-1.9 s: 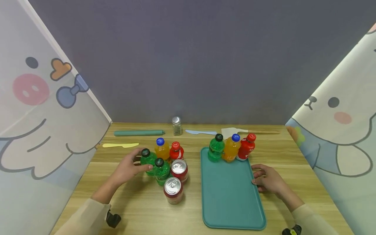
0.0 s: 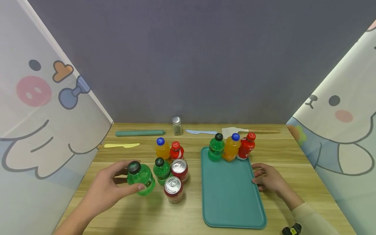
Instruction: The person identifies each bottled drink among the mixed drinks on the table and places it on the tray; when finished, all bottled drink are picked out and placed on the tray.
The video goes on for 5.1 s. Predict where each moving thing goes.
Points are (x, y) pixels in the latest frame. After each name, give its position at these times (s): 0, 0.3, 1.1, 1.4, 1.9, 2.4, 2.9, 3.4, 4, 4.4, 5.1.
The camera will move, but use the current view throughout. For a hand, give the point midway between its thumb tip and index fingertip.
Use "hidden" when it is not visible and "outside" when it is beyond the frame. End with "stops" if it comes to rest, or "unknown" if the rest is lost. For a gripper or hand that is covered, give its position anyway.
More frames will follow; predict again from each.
green bottle with black cap: (141, 178) (151, 175) (196, 165) (214, 162) (233, 159) (246, 162) (247, 164) (252, 167) stops
left hand: (139, 178) (150, 175) (200, 164) (219, 160) (240, 155) (254, 159) (255, 161) (260, 165) (259, 166) (260, 166) (252, 167)

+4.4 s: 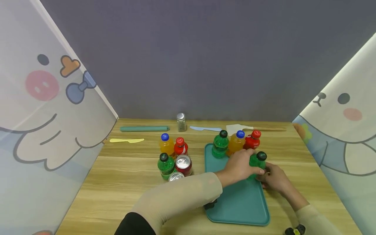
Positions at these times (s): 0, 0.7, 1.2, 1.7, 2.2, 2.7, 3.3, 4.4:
left hand: (264, 163) (256, 165) (240, 161) (209, 146) (180, 149) (164, 157) (164, 164) (164, 165)

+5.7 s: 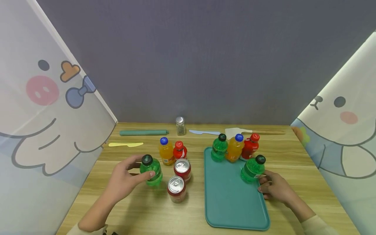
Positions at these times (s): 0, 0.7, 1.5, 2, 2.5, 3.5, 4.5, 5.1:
green bottle with black cap: (151, 171) (174, 158) (211, 152) (226, 159) (234, 165) (237, 169) stops
left hand: (149, 168) (176, 154) (216, 146) (233, 156) (240, 163) (244, 167) (233, 166) (200, 158)

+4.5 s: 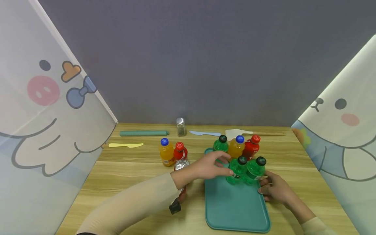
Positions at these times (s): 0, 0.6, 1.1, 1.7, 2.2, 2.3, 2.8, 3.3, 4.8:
orange bottle with blue cap: (167, 152) (167, 152) (167, 152) (167, 152) (167, 152) (167, 152) (166, 152) (165, 154) (152, 155)
left hand: (234, 168) (201, 159) (166, 153) (157, 152) (160, 151) (161, 151) (164, 149) (162, 152) (147, 152)

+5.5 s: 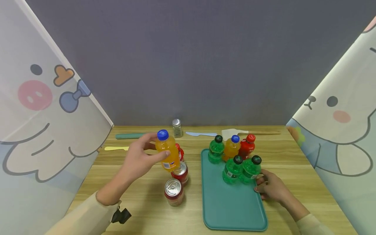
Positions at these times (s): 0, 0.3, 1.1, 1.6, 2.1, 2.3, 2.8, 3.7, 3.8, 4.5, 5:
orange bottle with blue cap: (167, 151) (180, 151) (204, 154) (210, 159) (214, 163) stops
left hand: (164, 147) (179, 146) (205, 150) (213, 156) (217, 160) (219, 161) (219, 163) (210, 161) (206, 160) (174, 148) (170, 149)

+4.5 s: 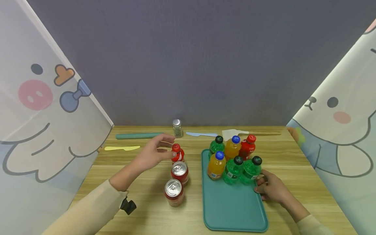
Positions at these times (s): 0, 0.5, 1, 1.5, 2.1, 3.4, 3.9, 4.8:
red cola bottle: (177, 153) (177, 153) (177, 153) (177, 152) (177, 153) (163, 148) (162, 145) (200, 171)
left hand: (174, 149) (171, 149) (175, 154) (178, 154) (178, 155) (162, 145) (159, 142) (203, 168)

